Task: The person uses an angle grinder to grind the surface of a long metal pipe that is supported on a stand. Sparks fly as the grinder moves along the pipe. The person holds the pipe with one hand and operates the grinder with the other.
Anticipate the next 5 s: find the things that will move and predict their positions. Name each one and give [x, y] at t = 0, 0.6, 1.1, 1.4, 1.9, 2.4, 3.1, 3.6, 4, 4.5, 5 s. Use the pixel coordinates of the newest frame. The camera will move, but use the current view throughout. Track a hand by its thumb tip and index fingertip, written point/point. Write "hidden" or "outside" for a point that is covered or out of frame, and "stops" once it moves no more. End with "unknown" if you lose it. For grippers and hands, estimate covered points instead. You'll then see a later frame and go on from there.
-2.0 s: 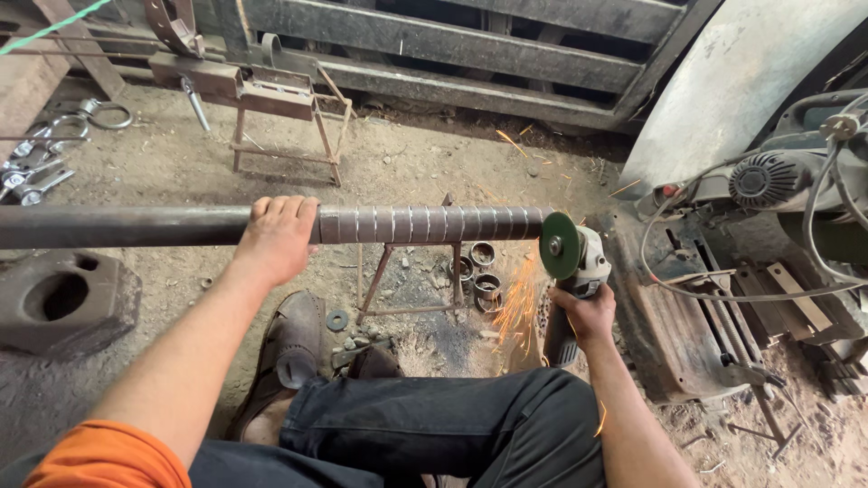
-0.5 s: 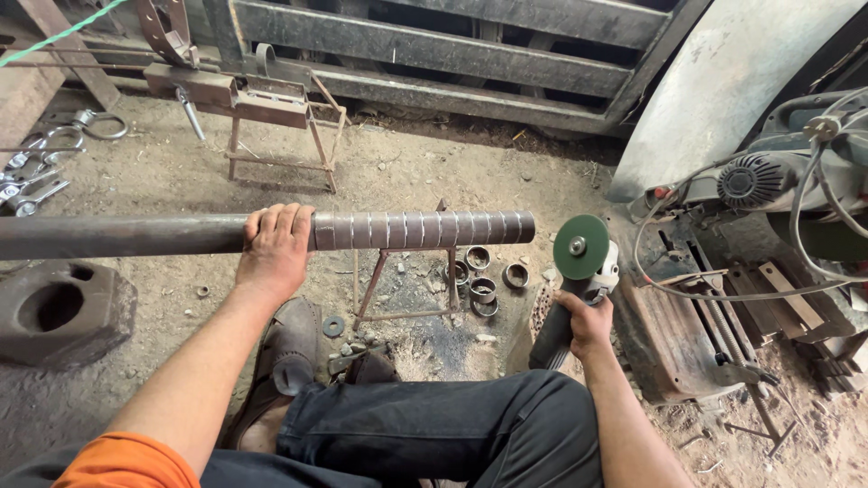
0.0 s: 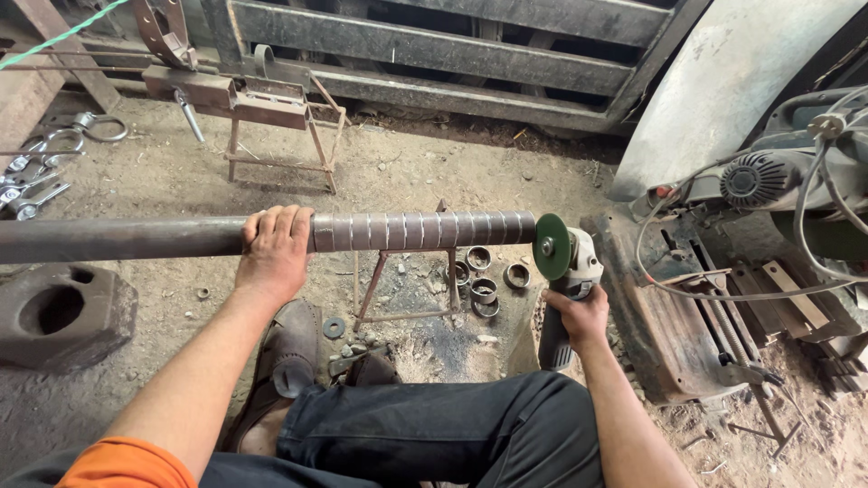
angle grinder with green disc: [567, 272] [568, 271] [582, 278] [569, 279] [558, 282] stops
left hand: [307, 251]/[307, 207] [310, 253]/[305, 207] [314, 266]/[309, 211] [317, 266]/[309, 208] [317, 267]/[308, 208] [318, 268]/[307, 208] [307, 256]/[307, 211] stops
right hand: [546, 293]/[563, 283] [547, 290]/[562, 278] [558, 297]/[571, 284] [545, 299]/[562, 287] [539, 304]/[554, 292] stops

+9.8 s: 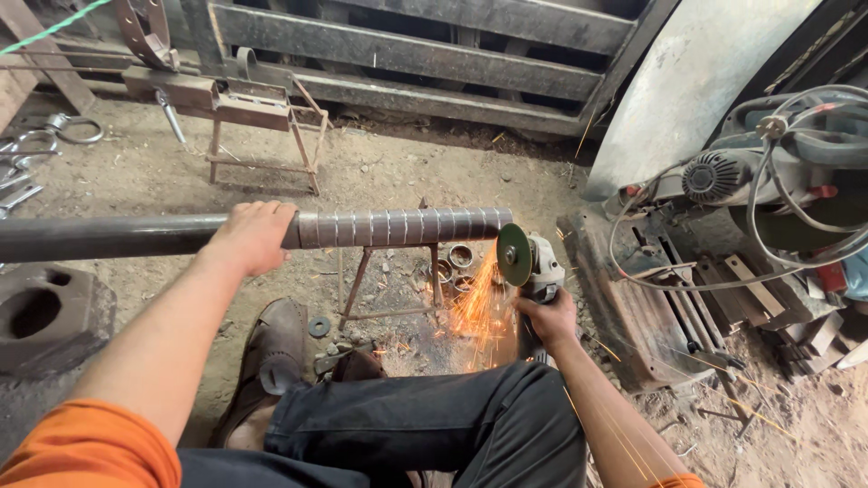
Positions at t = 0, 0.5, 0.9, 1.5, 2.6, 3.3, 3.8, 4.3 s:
left hand: [287, 254]/[291, 210] [279, 248]/[288, 207] [284, 249]/[287, 204] [276, 244]/[287, 206] [267, 242]/[286, 204] [287, 255]/[285, 208] stops

